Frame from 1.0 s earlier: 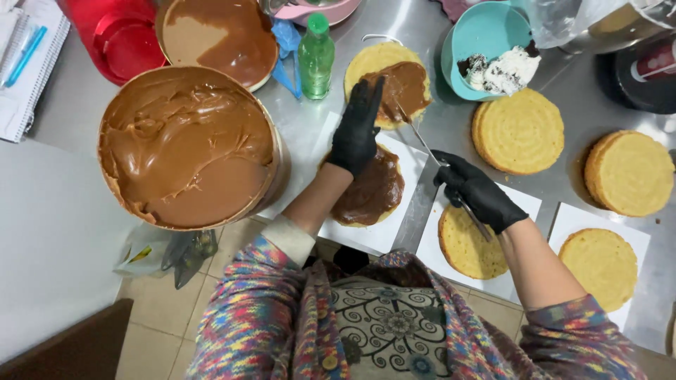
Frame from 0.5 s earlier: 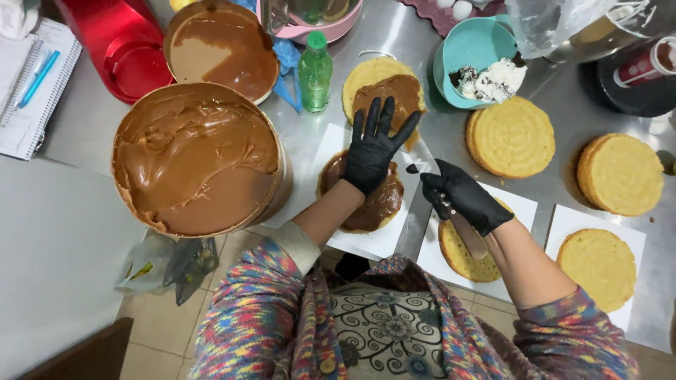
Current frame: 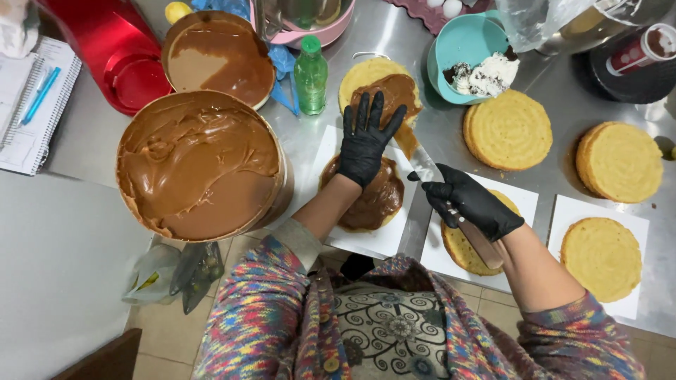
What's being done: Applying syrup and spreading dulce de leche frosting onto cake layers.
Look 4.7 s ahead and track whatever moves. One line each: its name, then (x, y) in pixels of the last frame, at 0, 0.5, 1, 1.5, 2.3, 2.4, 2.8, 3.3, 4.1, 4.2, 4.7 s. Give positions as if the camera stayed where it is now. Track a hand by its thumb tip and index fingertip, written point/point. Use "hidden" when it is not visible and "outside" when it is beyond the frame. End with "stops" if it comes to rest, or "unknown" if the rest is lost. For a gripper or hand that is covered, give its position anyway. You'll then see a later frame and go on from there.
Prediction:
long metal icing spatula: (444, 193) (445, 184) (433, 186) (434, 195) (428, 122) (429, 123) (428, 125) (423, 128) (385, 125) (389, 136) (376, 143)
left hand: (376, 135)/(403, 107) (364, 132)/(390, 101) (389, 151)/(396, 98) (384, 148)/(397, 111) (364, 130)/(337, 94) (360, 125)/(335, 93) (353, 115)/(335, 88) (351, 111)/(335, 88) (334, 89)/(333, 82) (331, 88)/(333, 81) (323, 89)/(335, 82)
right hand: (426, 185)/(415, 175) (441, 178)/(427, 176) (431, 194)/(427, 175) (435, 186)/(413, 172) (430, 135)/(431, 107) (427, 136)/(429, 110) (426, 135)/(424, 115) (418, 137)/(421, 114) (379, 133)/(386, 113) (381, 141)/(388, 120) (375, 159)/(374, 131)

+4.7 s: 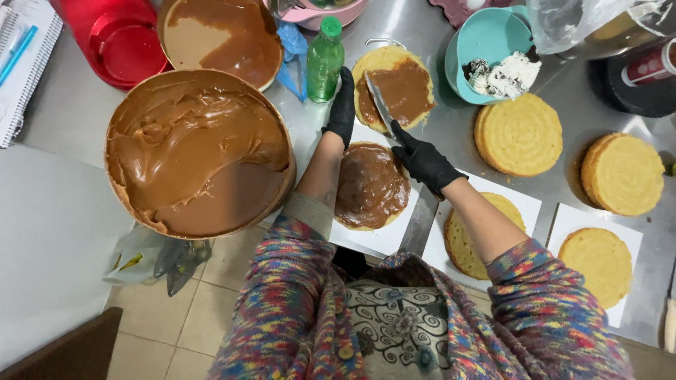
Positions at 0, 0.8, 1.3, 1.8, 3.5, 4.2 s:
long metal icing spatula: (395, 135) (415, 146) (427, 108) (442, 102) (411, 137) (448, 102)
left hand: (343, 73)/(353, 68) (340, 71)/(348, 68) (348, 77)/(346, 69) (350, 84)/(348, 78) (342, 108)/(347, 87) (356, 90)/(343, 75)
right hand: (393, 152)/(393, 122) (424, 161)/(408, 137) (428, 116)/(428, 94) (447, 119)/(446, 92) (419, 148)/(407, 127) (451, 120)/(438, 95)

